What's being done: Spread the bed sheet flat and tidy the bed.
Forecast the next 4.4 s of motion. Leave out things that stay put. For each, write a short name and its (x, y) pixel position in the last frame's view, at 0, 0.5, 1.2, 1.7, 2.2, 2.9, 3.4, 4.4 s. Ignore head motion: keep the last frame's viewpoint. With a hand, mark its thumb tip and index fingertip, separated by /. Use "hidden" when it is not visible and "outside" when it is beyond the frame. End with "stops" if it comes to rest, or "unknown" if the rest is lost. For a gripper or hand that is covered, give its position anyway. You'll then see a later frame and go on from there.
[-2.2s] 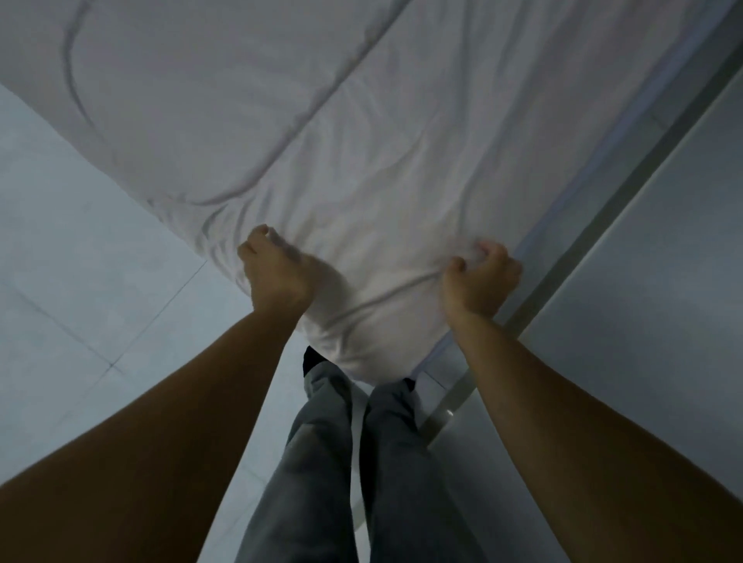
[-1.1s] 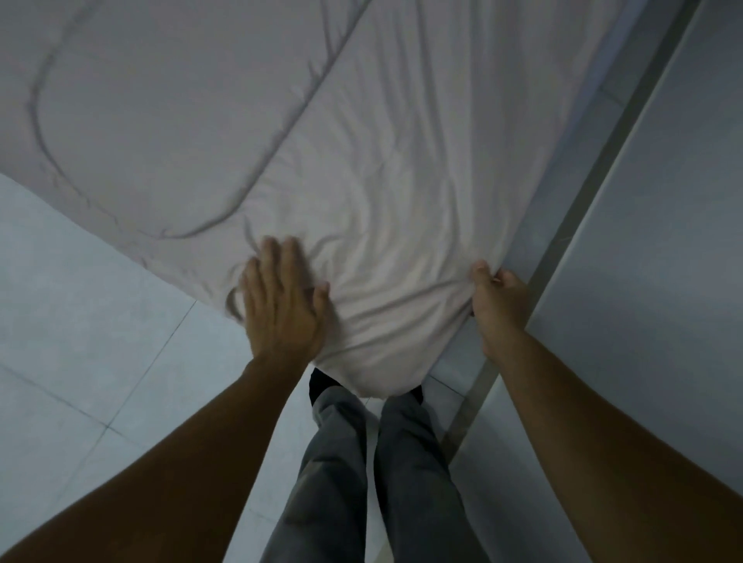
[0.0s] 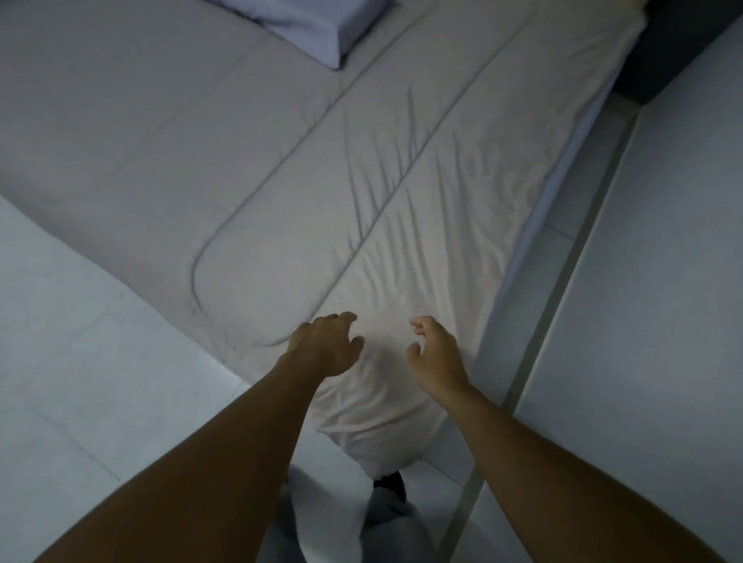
beige quilted bed sheet: (313, 163) (313, 163) (313, 163) (313, 163) (313, 163) (313, 163) (2, 28) (5, 43)
left hand: (363, 335)/(354, 311) (97, 216)/(108, 196) outside outside outside outside outside outside
right hand: (418, 347)/(412, 325) (179, 221)/(186, 196) outside outside outside outside outside outside

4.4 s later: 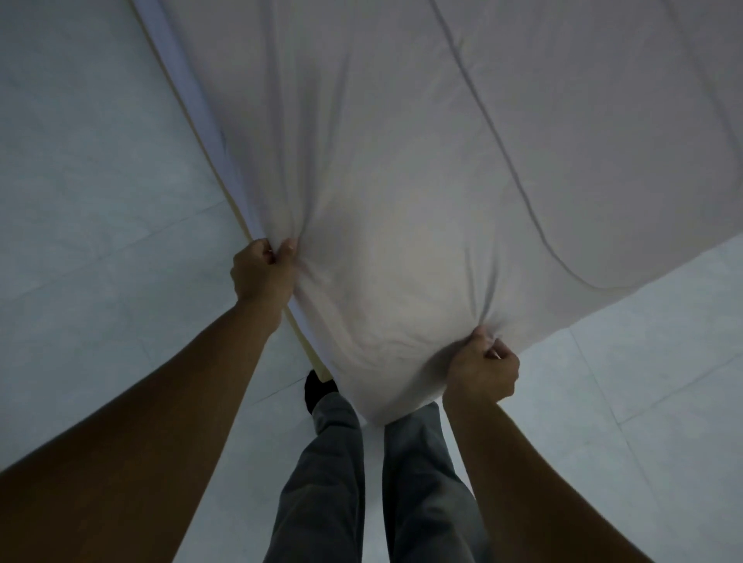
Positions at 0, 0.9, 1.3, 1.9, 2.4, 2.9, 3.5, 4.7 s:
beige quilted bed sheet: (464, 163) (474, 183) (510, 115) outside outside outside outside outside
left hand: (289, 236)/(284, 264) (319, 271)/(307, 284) (301, 283)/(265, 266) outside unknown
right hand: (490, 335)/(492, 344) (528, 342)/(515, 361) (513, 352)/(526, 337) (212, 81)/(180, 70) outside unknown

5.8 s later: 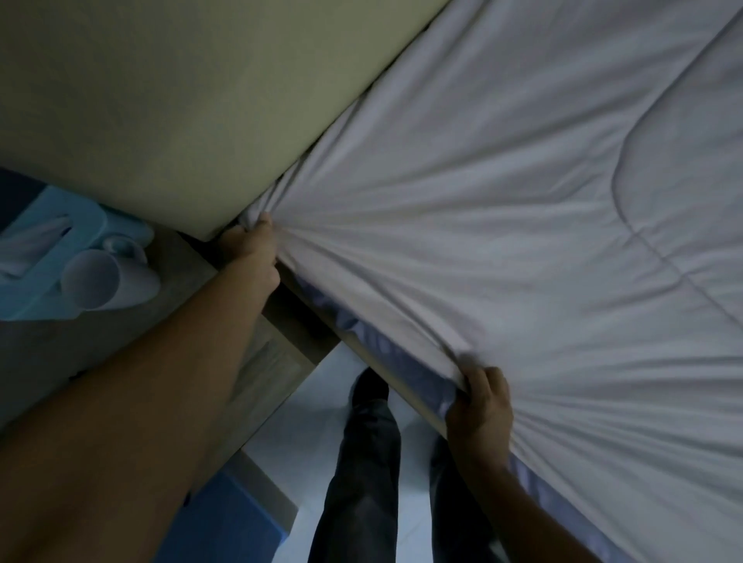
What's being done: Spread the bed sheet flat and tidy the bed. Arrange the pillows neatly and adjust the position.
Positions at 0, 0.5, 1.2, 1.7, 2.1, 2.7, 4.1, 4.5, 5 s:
beige quilted bed sheet: (557, 244) (584, 258) (582, 250) outside stops
left hand: (265, 212)/(257, 230) (337, 238)/(312, 255) (285, 198)/(275, 233) (362, 256)/(301, 240) outside/(731, 421) outside outside outside outside
right hand: (460, 395)/(460, 372) (452, 395)/(489, 345) (506, 431)/(524, 376) (531, 447)/(540, 395) outside outside outside outside outside

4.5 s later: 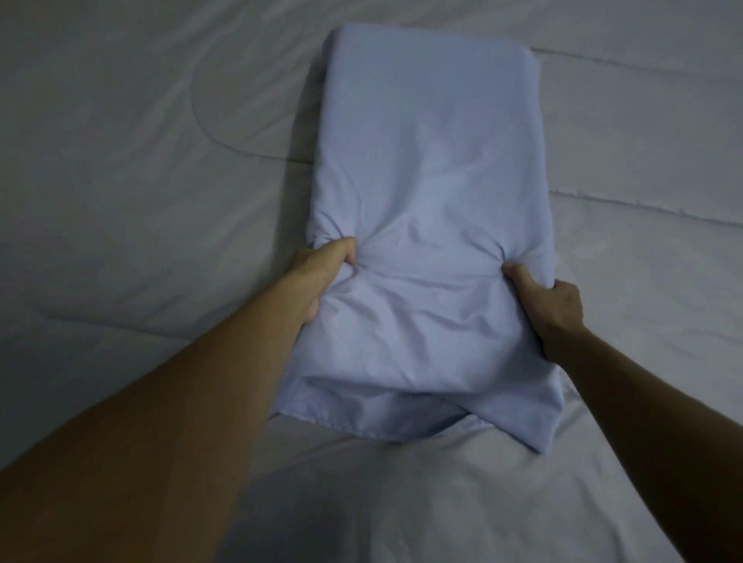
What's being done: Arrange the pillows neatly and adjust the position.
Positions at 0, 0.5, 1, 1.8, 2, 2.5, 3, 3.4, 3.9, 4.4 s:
lavender pillow: (427, 226) (345, 317) (221, 401) (268, 366) stops
left hand: (357, 257)/(353, 263) (186, 340)/(198, 332) outside/(23, 462) (202, 390)/(210, 336) (157, 361)/(139, 310) (199, 249)/(192, 198) (249, 222)/(254, 180) (227, 245)/(225, 202) (139, 418)/(133, 366) (85, 514)/(71, 446)
right hand: (511, 261)/(528, 285) (467, 357)/(493, 358) (287, 515)/(350, 493) (220, 412)/(240, 354) (327, 380)/(375, 344) (250, 307)/(309, 275) (275, 235)/(295, 196) (299, 256)/(331, 223) (275, 459)/(313, 414) outside/(321, 508)

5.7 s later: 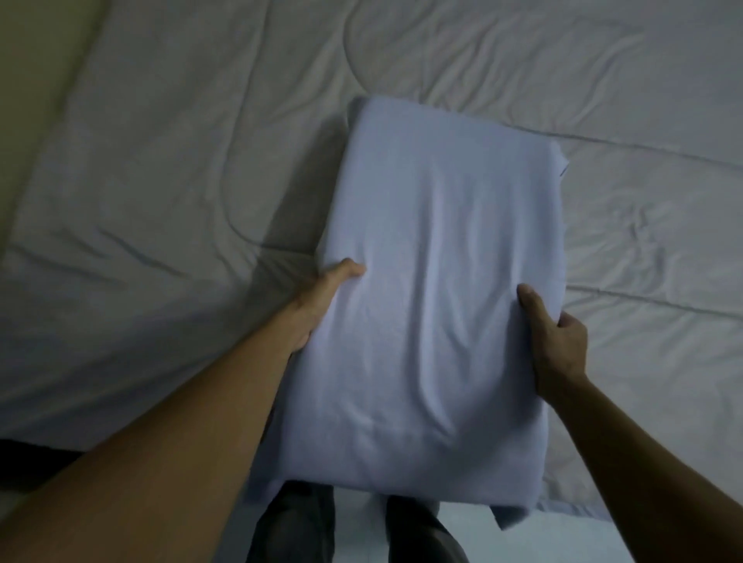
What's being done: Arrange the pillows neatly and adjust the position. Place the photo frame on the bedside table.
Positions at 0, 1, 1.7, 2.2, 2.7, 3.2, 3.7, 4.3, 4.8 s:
lavender pillow: (430, 302) outside (58, 227) outside stops
left hand: (364, 268)/(362, 277) outside outside outside outside outside outside outside outside
right hand: (524, 287)/(525, 303) (85, 264)/(104, 254) (41, 259)/(108, 216) (37, 259)/(27, 219) outside unknown

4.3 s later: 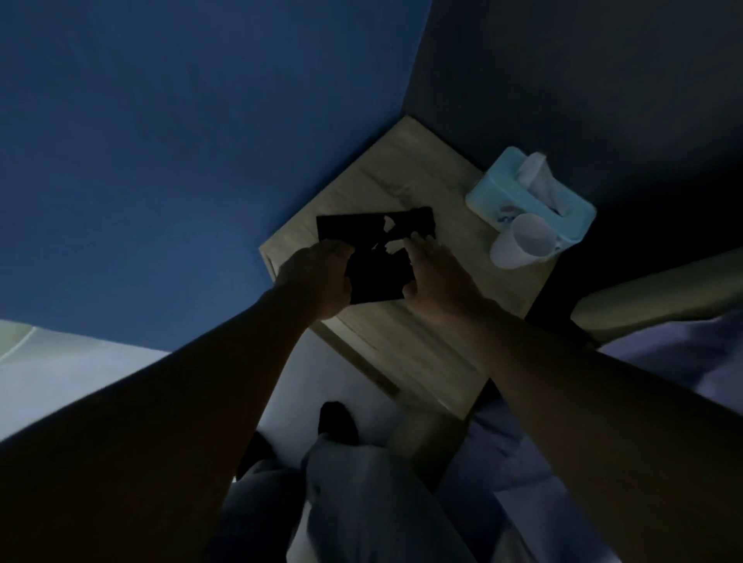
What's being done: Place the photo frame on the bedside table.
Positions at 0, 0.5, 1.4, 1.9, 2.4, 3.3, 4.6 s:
black photo frame: (376, 255) (376, 255) (378, 274) (397, 252) (402, 236) (399, 227) (399, 190)
left hand: (351, 278)/(349, 242) (336, 324)/(341, 278) (334, 330)/(356, 297) (376, 285)/(375, 250) (374, 259)/(369, 223) (374, 244)/(385, 213) (419, 193)/(383, 166)
right hand: (407, 280)/(410, 233) (419, 307)/(428, 266) (417, 332)/(424, 306) (464, 307)/(453, 283) (492, 300)/(480, 275) (485, 241)/(503, 214) (454, 280)/(453, 251)

